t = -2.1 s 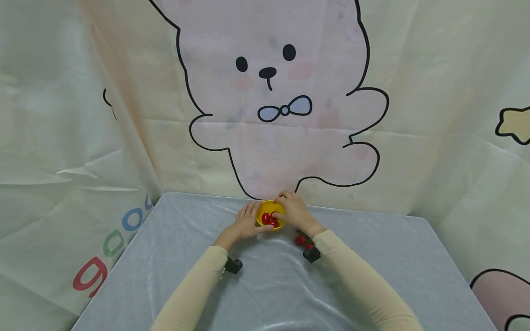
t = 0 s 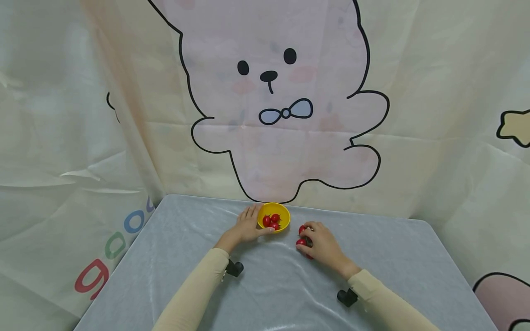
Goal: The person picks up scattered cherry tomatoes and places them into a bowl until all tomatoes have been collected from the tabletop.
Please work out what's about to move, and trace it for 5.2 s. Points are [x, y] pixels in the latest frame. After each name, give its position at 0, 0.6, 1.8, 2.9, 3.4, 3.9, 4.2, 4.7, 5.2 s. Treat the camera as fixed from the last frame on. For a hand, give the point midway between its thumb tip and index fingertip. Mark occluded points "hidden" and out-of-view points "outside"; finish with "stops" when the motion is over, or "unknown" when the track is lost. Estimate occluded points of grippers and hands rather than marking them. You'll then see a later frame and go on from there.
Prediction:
red cherry tomato: [300, 243] [301, 244] [300, 229] [291, 219] [286, 215] [281, 213] stops
right hand: [302, 244] [302, 247] [302, 233] [293, 223] [286, 217] [283, 215] [282, 215] [281, 215] [281, 219]

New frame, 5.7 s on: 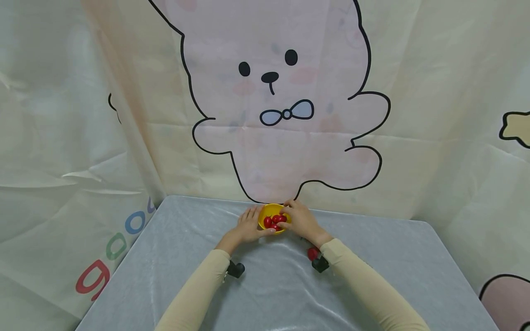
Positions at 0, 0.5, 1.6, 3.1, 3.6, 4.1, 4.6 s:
right hand: [282, 222] [284, 217] [301, 219] [306, 233] [305, 234] [305, 237] [306, 239]

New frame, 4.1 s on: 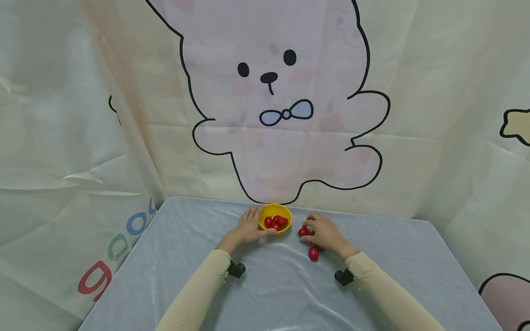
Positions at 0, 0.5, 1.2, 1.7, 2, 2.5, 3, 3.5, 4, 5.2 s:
red cherry tomato: [303, 232] [303, 233] [303, 233] [303, 231] [302, 232] [302, 231] [304, 225] [305, 216] [302, 217] [285, 207]
right hand: [306, 236] [306, 239] [305, 238] [306, 237] [306, 238] [305, 237] [307, 229] [307, 221] [305, 221] [287, 211]

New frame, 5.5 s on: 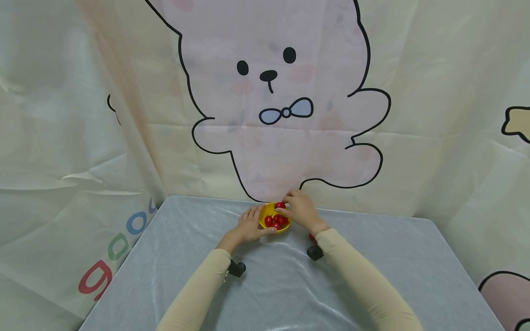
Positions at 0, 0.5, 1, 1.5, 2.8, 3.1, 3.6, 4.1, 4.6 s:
right hand: [282, 209] [278, 211] [277, 211] [277, 211] [287, 205] [289, 206] [292, 211] [301, 220] [311, 228]

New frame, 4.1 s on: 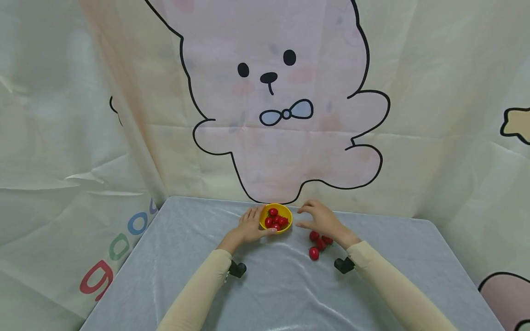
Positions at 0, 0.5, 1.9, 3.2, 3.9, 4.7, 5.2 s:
red cherry tomato: [314, 236] [314, 236] [314, 235] [313, 226] [310, 228] [300, 216] [291, 209]
right hand: [301, 220] [311, 229] [315, 239] [315, 231] [312, 233] [302, 221] [292, 213]

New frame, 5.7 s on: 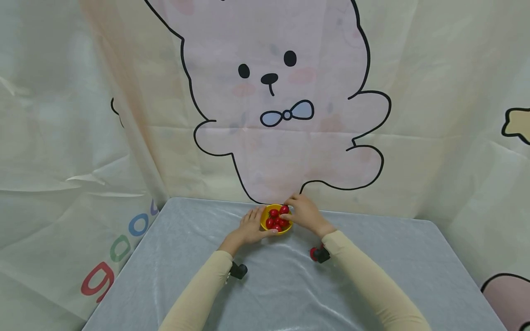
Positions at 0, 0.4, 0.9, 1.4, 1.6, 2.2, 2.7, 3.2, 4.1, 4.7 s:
right hand: [285, 213] [285, 214] [286, 213] [291, 212] [294, 212] [302, 222] [305, 231] [310, 236] [317, 253] [317, 259]

